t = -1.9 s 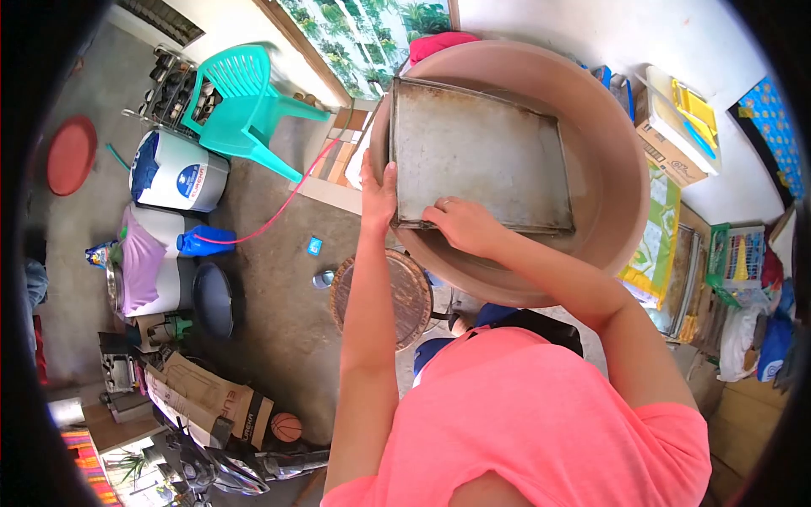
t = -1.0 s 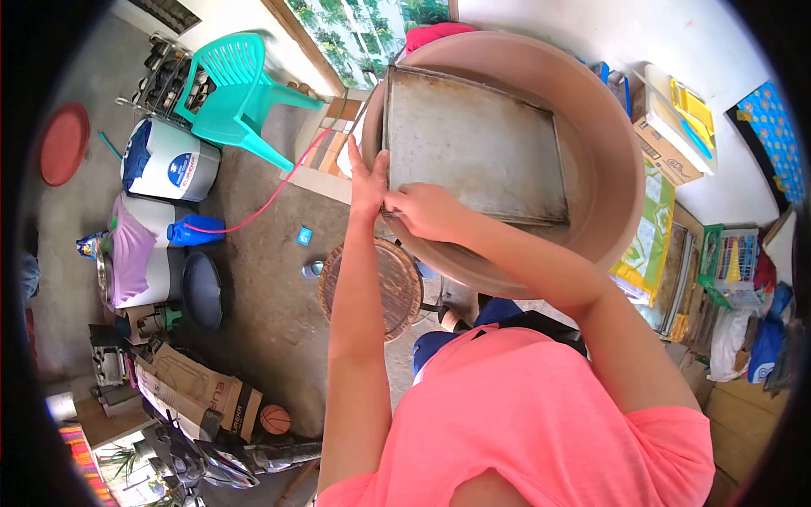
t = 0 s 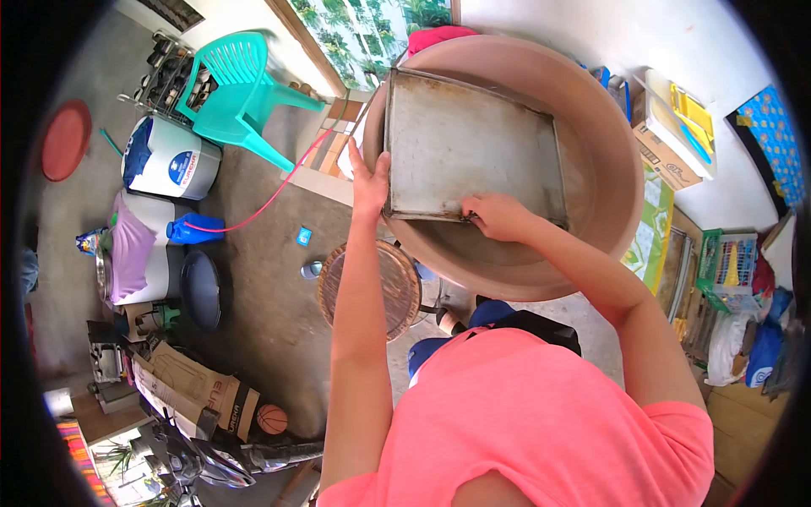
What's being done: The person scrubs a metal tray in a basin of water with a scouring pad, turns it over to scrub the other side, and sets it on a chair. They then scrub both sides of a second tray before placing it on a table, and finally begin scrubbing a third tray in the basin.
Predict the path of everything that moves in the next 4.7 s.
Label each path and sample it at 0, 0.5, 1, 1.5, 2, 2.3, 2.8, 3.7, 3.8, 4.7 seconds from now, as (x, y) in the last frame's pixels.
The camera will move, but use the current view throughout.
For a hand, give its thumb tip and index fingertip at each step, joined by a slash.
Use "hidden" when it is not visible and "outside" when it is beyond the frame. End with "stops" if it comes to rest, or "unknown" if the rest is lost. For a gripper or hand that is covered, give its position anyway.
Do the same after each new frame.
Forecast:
steel wool scouring pad: (469, 214) (463, 212) (432, 194) (398, 174) (394, 172) (391, 204) (398, 160) (394, 191) (396, 166) (566, 173)
left hand: (388, 155)/(348, 141) (387, 156)/(348, 142) (387, 154)/(349, 141) (385, 156)/(355, 145) (386, 155)/(359, 146) (386, 155)/(355, 146) (385, 153)/(356, 147) (382, 152)/(362, 144) (384, 151)/(372, 138) (398, 140)/(378, 112)
right hand: (468, 220)/(462, 215) (471, 219)/(465, 214) (428, 214)/(424, 207) (400, 179)/(398, 175) (394, 179)/(393, 169) (391, 204)/(392, 200) (395, 163)/(396, 156) (395, 200)/(393, 183) (400, 172)/(399, 157) (562, 180)/(572, 170)

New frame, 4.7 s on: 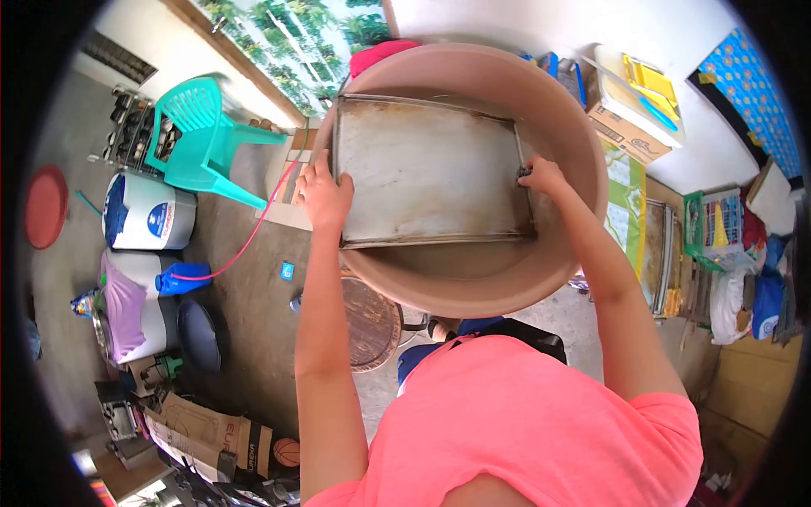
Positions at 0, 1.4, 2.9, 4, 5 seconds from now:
steel wool scouring pad: (523, 172) (486, 228) (452, 120) (512, 144) (451, 122)
left hand: (344, 176)/(320, 152) (345, 160)/(324, 150) (349, 163)/(323, 148) stops
right hand: (520, 181)/(530, 169) (499, 235)/(497, 231) (465, 127)/(458, 118) (516, 152)/(515, 145) (364, 105)/(361, 99)

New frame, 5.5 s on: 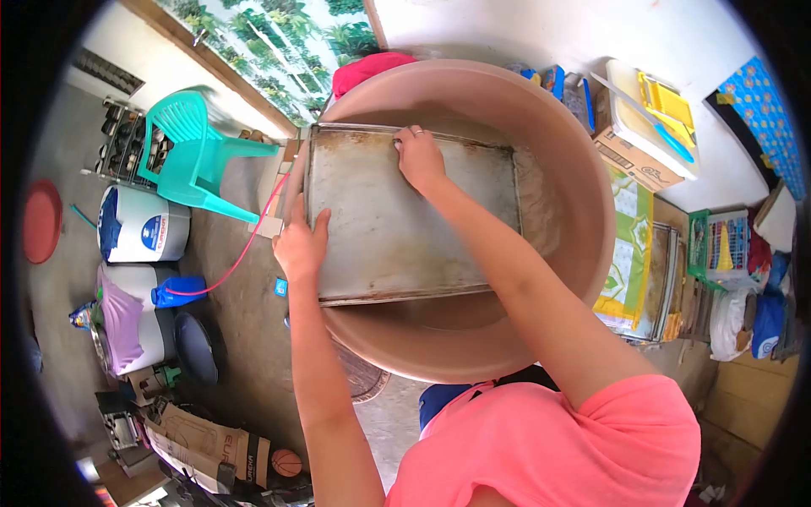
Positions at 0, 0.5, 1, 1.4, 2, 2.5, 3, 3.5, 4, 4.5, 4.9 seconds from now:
rectangular metal baking tray: (413, 213) (417, 216) (414, 219) (419, 220) (362, 190) (415, 138) (442, 143) (426, 147) (415, 166) (399, 188) (406, 183)
steel wool scouring pad: (398, 143) (506, 158) (505, 167) (505, 175) (504, 189) (556, 38) hidden hidden hidden (496, 194) (428, 275)
left hand: (326, 213)/(298, 197) (325, 212)/(298, 197) (324, 209)/(298, 196) (316, 205)/(296, 201) (222, 251)/(225, 255) (347, 268)/(342, 266) (467, 248)/(467, 243) (473, 266)/(469, 261) (332, 186)/(340, 188) (323, 201)/(333, 209) (334, 198)/(344, 206)
right hand: (405, 147)/(401, 142) (506, 160)/(508, 156) (517, 269)/(520, 262) (510, 257)/(515, 257) (496, 166)/(492, 170) (536, 31)/(540, 31) (446, 10)/(458, 7) (398, 33)/(406, 29) (380, 60)/(382, 47) (489, 196)/(506, 183) (443, 287)/(440, 276)

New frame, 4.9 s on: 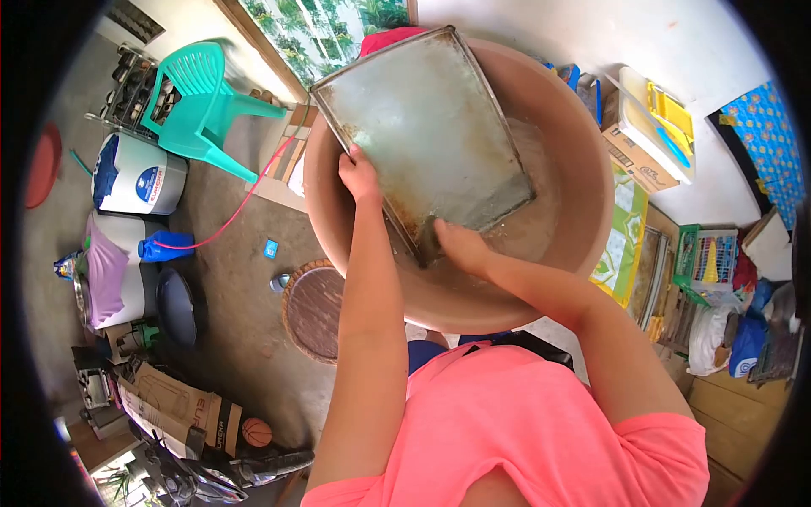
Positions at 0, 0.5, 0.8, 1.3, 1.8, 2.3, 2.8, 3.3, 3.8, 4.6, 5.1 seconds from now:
rectangular metal baking tray: (424, 142) (441, 142) (441, 141) (439, 139) (440, 144) (441, 140) (441, 138) (439, 142) (437, 137) (446, 138) (445, 137)
steel wool scouring pad: (433, 233) (410, 185) (423, 231) (427, 236) (369, 133) hidden hidden hidden hidden hidden hidden
left hand: (354, 146)/(361, 156) (386, 149)/(355, 139) (385, 149)/(355, 139) (386, 147)/(359, 141) (386, 150)/(360, 140) (390, 153)/(366, 144) stops
right hand: (447, 245)/(445, 236) (420, 201)/(413, 193) (430, 238)/(424, 233) (436, 245)/(431, 243) (370, 122)/(372, 115) (353, 113)/(355, 109) (340, 75)/(343, 72) (462, 44)/(462, 47) (456, 43)/(457, 43) (365, 93)/(362, 91) (362, 79)/(362, 77)

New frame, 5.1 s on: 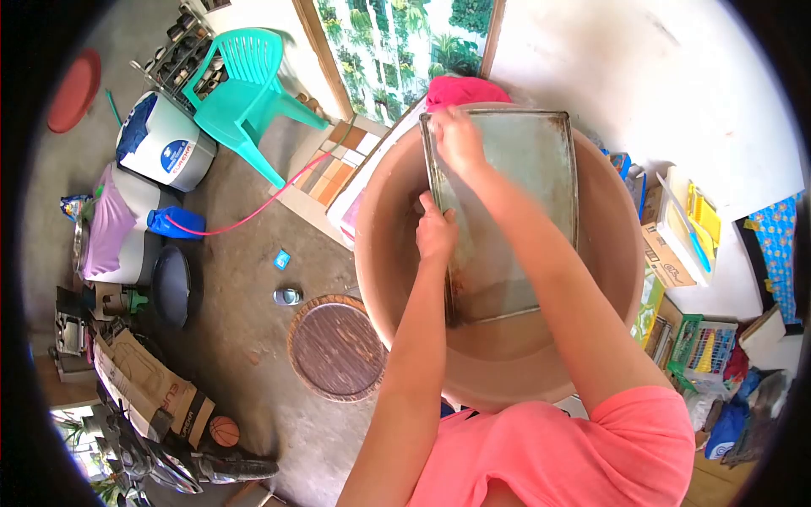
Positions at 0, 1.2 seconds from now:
right hand: (437, 131)/(438, 128) (440, 153)/(436, 152)

